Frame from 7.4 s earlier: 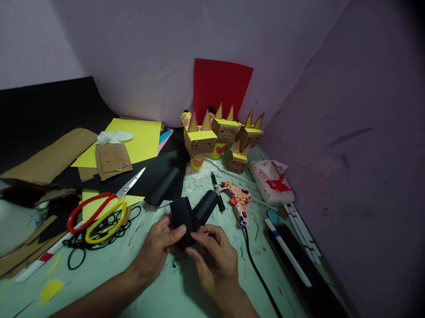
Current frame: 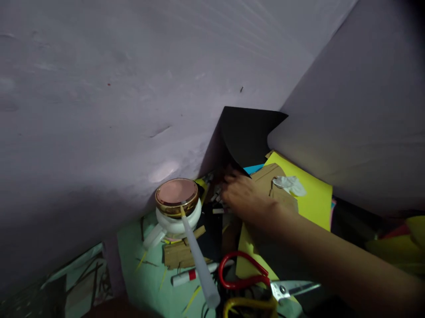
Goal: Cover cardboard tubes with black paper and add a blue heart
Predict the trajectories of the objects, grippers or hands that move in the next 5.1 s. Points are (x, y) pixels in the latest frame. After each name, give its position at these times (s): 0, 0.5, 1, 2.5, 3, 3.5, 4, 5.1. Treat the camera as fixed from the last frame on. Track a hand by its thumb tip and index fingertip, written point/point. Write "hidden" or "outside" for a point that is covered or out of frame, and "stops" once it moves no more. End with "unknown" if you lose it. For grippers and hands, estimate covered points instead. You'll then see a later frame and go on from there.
right hand: (226, 198)/(225, 202) (220, 226)/(214, 221) unknown

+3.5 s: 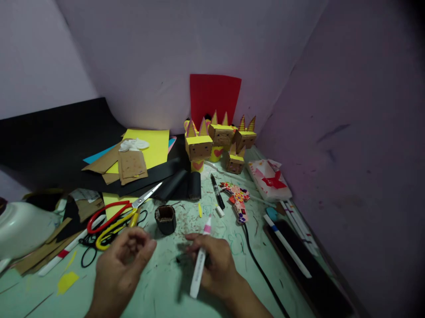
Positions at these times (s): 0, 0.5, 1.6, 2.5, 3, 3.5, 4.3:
black paper-covered cardboard tube: (165, 220) (176, 219) (193, 213) (180, 216) (181, 214) (181, 214) (186, 214)
white marker with pink band: (201, 256) (214, 221) (203, 225) (228, 241) (260, 220) (278, 208) (276, 208)
blue paper heart: (271, 213) (271, 213) (271, 213) (271, 213) hidden hidden (249, 203)
left hand: (161, 240)/(153, 239) (185, 224)/(184, 207) (182, 233)/(185, 205) (190, 227)/(187, 218) (192, 224)/(185, 218) (191, 224)/(184, 216) (191, 223)/(190, 221)
right hand: (195, 254)/(189, 251) (198, 216)/(209, 213) (185, 219)/(201, 215) (215, 223)/(225, 226) unknown

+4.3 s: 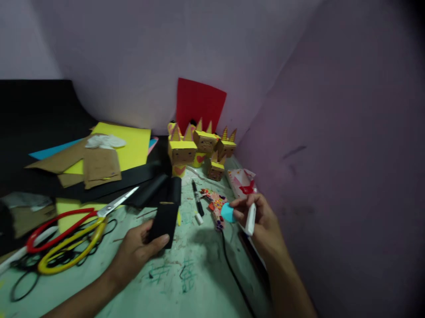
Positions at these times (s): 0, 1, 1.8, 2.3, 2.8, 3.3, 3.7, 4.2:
black paper-covered cardboard tube: (164, 224) (163, 233) (166, 234) (167, 235) stops
white marker with pink band: (251, 217) (183, 229) (189, 231) stops
blue paper heart: (228, 212) (171, 230) (169, 229) (169, 230) (167, 234) stops
left hand: (169, 234)/(167, 231) (169, 240)/(167, 237) (169, 236)/(171, 234) (169, 237)/(169, 238) (168, 239)/(170, 240) (170, 239)/(169, 242) (171, 238)/(168, 241) (169, 239)/(171, 237)
right hand: (233, 212)/(245, 208) (178, 233)/(171, 227) (164, 236)/(186, 223) (169, 233)/(187, 224) (167, 236)/(186, 226) (171, 227)/(186, 225) stops

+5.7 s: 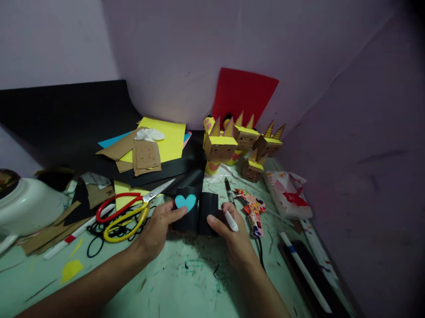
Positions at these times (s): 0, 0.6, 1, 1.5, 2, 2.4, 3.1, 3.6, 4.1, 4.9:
black paper-covered cardboard tube: (209, 215) (212, 212) (215, 210) (216, 211) (217, 212) (213, 218) (209, 217) (210, 219) (208, 220) (216, 215)
white marker with pink band: (230, 220) (231, 226) (232, 225) (233, 225) (234, 226) (234, 229) (234, 229) (231, 233) (231, 232) (235, 228)
blue paper heart: (186, 203) (186, 212) (189, 219) (190, 221) (190, 222) (189, 214) (189, 208) (187, 210) (186, 211) (190, 224)
left hand: (191, 206)/(195, 205) (193, 215)/(197, 207) (195, 221)/(200, 206) (195, 222)/(202, 207) (194, 222)/(201, 209) (195, 217)/(198, 216) (194, 212)/(193, 218) (195, 213)/(195, 214) (195, 215)/(195, 215) (194, 225)/(198, 207)
right hand: (209, 217)/(223, 215) (207, 223)/(225, 216) (210, 225)/(228, 221) (211, 225)/(228, 221) (209, 229)/(228, 220) (210, 224)/(224, 221) (209, 219)/(223, 222) (206, 224)/(222, 224) (205, 225)/(222, 225) (211, 222)/(228, 220)

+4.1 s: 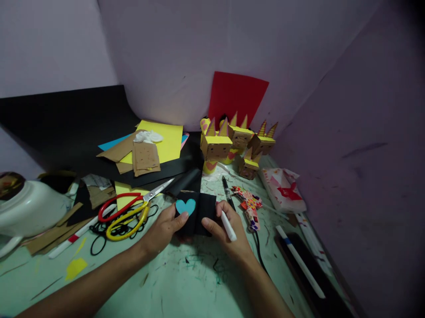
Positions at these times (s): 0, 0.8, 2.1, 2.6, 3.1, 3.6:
black paper-covered cardboard tube: (186, 213) (191, 211) (195, 228) stops
black paper-covered cardboard tube: (206, 215) (213, 210) (207, 185) stops
white marker with pink band: (228, 225) (231, 221) (223, 227) (223, 231) (240, 230) (233, 237)
blue paper heart: (185, 208) (189, 219) (196, 222) stops
left hand: (193, 210)/(193, 212) (193, 220)/(196, 203) (201, 225)/(201, 225) (200, 224)/(199, 226) (201, 225)/(200, 232) (201, 228)/(201, 233)
right hand: (203, 219)/(219, 219) (209, 216)/(224, 214) (201, 221)/(216, 221) (202, 219)/(217, 222) (230, 216)/(216, 215) (215, 219)/(215, 213)

